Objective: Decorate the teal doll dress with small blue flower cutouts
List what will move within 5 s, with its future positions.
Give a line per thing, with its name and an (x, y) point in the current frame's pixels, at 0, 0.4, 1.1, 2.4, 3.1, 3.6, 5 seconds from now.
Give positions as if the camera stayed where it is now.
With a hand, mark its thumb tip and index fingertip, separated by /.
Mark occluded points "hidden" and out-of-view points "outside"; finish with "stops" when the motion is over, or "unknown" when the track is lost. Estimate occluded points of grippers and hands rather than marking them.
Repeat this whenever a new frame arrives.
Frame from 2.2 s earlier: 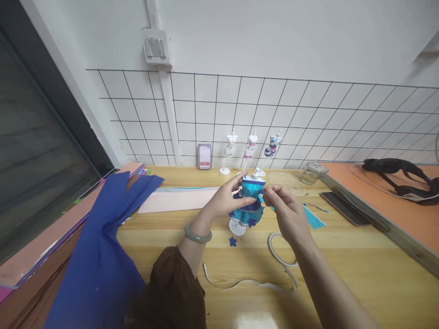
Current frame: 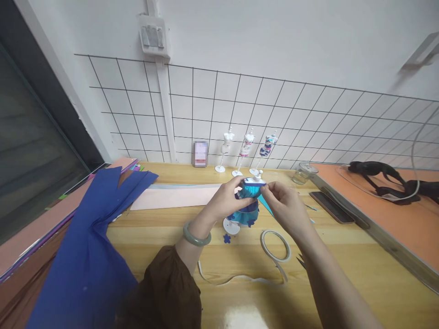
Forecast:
small blue flower cutout: (226, 239) (226, 239) (226, 239) (226, 239) (226, 239) (226, 239) (257, 242)
left hand: (256, 200)/(254, 183) (256, 201)/(254, 183) (260, 201)/(253, 185) (254, 189)/(252, 185) (255, 190)/(251, 174) (247, 184)/(245, 171) (244, 175)/(240, 166)
right hand: (261, 188)/(263, 199) (261, 188)/(265, 201) (260, 189)/(265, 202) (248, 238)/(253, 257) (233, 242)/(232, 246) (232, 241)/(231, 247) (262, 246)/(261, 248)

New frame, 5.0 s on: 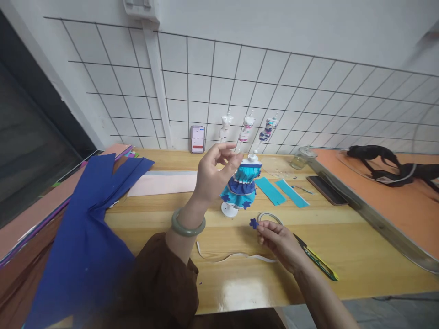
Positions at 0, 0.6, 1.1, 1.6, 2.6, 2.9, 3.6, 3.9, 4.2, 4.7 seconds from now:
small blue flower cutout: (254, 223) (341, 240) (330, 236) (318, 232) (314, 236) (315, 237) (311, 235) (313, 239) stops
left hand: (242, 156)/(238, 147) (324, 244)/(325, 243) (319, 237)/(324, 249) (301, 237)/(302, 249) (298, 236)/(296, 250) (299, 235)/(300, 250) (297, 238)/(299, 250) (286, 231)/(286, 242) (250, 229)/(249, 236) (275, 226)/(277, 231)
right hand: (259, 226)/(258, 229) (335, 255)/(332, 253) (320, 251)/(312, 245) (310, 242)/(302, 239) (306, 240)/(298, 240) (308, 238)/(299, 241) (305, 237)/(299, 242) (310, 238)/(302, 245) stops

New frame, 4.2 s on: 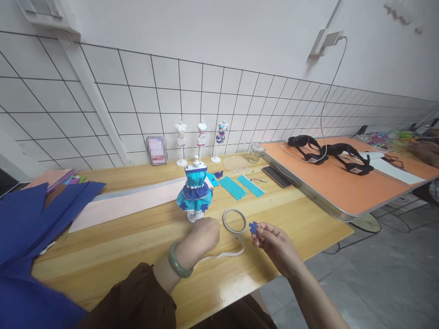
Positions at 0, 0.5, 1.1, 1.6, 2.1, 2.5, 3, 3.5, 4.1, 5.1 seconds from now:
small blue flower cutout: (254, 228) (253, 225) (249, 221) (246, 219) (250, 215) (226, 202) (204, 176) (199, 178) stops
left hand: (214, 231)/(214, 238) (230, 222)/(234, 226) (247, 223)/(252, 230) (249, 221)/(251, 230) (212, 188)/(215, 188) (194, 178)/(184, 157) (200, 183)/(191, 161) stops
right hand: (258, 228)/(256, 233) (256, 227)/(254, 233) (259, 222)/(254, 225) (249, 222)/(247, 219) (252, 216)/(250, 214) (230, 204)/(230, 204) (208, 178)/(208, 178) (202, 176)/(203, 176) (202, 175)/(205, 174) (204, 174)/(211, 165)

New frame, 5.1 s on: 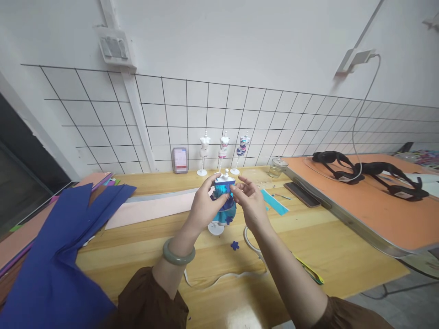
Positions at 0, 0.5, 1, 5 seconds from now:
left hand: (228, 195)/(222, 174) (227, 198)/(216, 169) (201, 189)/(192, 172) (203, 218)/(203, 229)
right hand: (233, 185)/(238, 177) (270, 207)/(271, 201) (283, 283)/(278, 277) unknown

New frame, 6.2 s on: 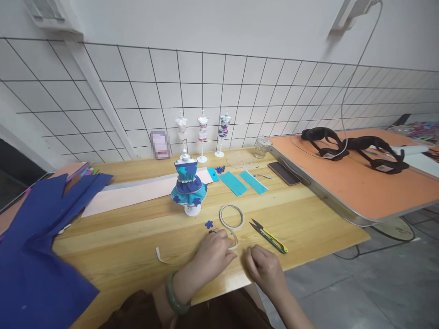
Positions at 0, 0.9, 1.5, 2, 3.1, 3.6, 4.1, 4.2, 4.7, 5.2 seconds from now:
small blue flower cutout: (209, 224) (209, 223) (211, 225) (220, 231) (221, 237) stops
left hand: (237, 254)/(235, 256) (208, 226)/(208, 225) (209, 227)/(208, 230) (221, 234)/(216, 231) (221, 238)/(222, 224) stops
right hand: (249, 251)/(252, 267) (248, 250)/(252, 267) (246, 252)/(252, 267) (231, 238)/(237, 243) (224, 237)/(227, 243) stops

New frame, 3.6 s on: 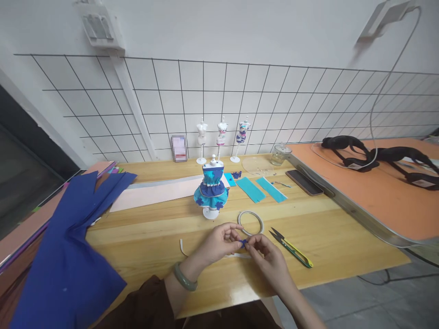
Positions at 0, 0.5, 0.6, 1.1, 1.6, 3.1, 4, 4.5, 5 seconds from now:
small blue flower cutout: (244, 242) (244, 242) (244, 242) (243, 244) (243, 244) (242, 242) (273, 215) stops
left hand: (245, 245)/(244, 230) (245, 244)/(244, 229) (245, 244)/(244, 229) (243, 240)/(242, 230) (244, 243)/(243, 231) (243, 239)/(241, 229) (239, 235)/(237, 231) (241, 236)/(240, 232) (249, 263)/(247, 252)
right hand: (247, 244)/(249, 248) (246, 243)/(248, 247) (246, 244)/(247, 248) (247, 243)/(249, 248) (245, 243)/(249, 246) (245, 239)/(247, 242) (277, 216)/(275, 216) (279, 215)/(277, 214) (301, 244)/(298, 242)

